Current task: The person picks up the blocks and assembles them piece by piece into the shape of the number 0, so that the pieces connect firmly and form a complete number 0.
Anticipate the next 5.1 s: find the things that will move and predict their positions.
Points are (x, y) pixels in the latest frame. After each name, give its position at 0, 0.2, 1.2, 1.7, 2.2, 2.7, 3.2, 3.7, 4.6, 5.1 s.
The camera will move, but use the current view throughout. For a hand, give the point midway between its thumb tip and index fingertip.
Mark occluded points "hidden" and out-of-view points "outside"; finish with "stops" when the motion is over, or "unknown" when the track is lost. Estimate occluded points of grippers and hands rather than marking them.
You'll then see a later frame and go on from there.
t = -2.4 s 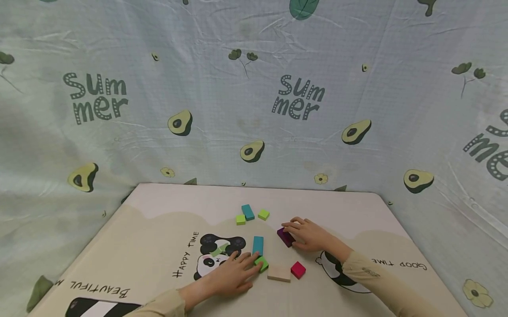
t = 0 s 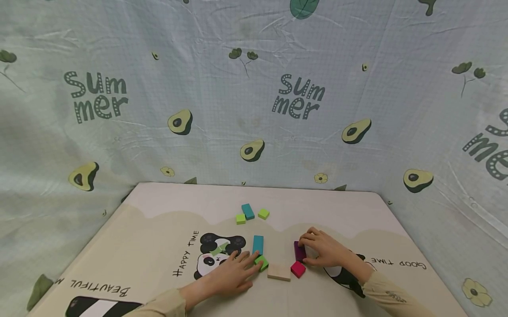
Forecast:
lime green square block: (240, 218) (240, 218) (240, 218) (240, 218) (240, 218) (240, 218) (240, 218) (241, 219) (244, 223) (249, 225)

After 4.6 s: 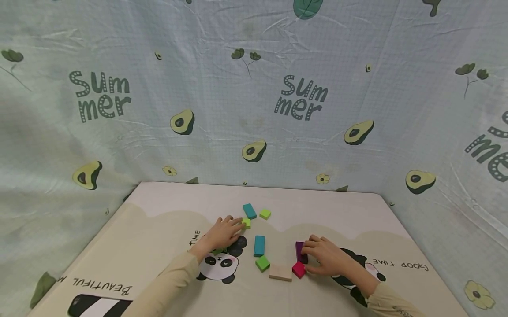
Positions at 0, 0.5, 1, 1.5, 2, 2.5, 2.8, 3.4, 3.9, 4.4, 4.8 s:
lime green square block: (246, 223) (251, 225) (252, 226) (255, 227) (260, 228) (262, 230) stops
left hand: (240, 229) (244, 232) (247, 232) (251, 233) (254, 235) (257, 236) (257, 237) (257, 237) stops
right hand: (299, 262) (299, 262) (299, 262) (299, 262) (299, 262) (299, 262) (300, 262) (299, 261) (300, 261) (299, 259) (297, 244)

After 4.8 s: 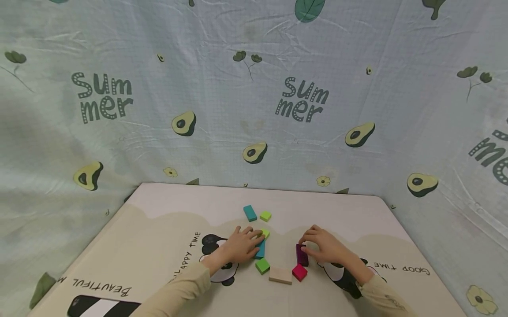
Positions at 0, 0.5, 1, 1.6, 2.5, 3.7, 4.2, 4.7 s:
lime green square block: (266, 216) (266, 216) (266, 216) (265, 216) (272, 220) (291, 235) (295, 237) (297, 239)
right hand: (297, 247) (291, 232) (278, 222) (265, 217) (269, 222) (289, 237) (295, 238) (298, 241)

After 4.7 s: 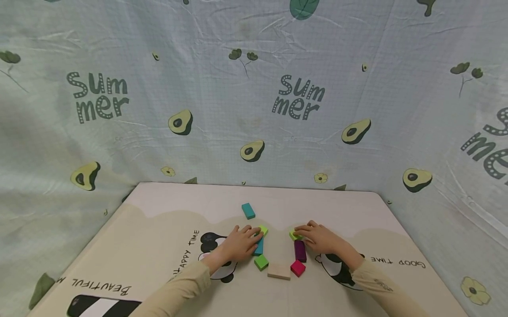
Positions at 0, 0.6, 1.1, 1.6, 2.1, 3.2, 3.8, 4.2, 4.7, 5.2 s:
left hand: (258, 240) (259, 238) (259, 238) (259, 239) (259, 239) (259, 239) (258, 239) (258, 239) (256, 229) (244, 213)

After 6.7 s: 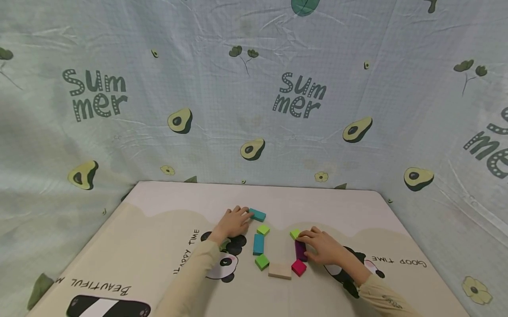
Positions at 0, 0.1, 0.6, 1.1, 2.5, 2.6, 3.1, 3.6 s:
teal rectangular block: (257, 214) (258, 215) (259, 215) (264, 218) (280, 227) (280, 228) (280, 229) hidden
left hand: (248, 218) (249, 219) (253, 220) (258, 222) (273, 233) stops

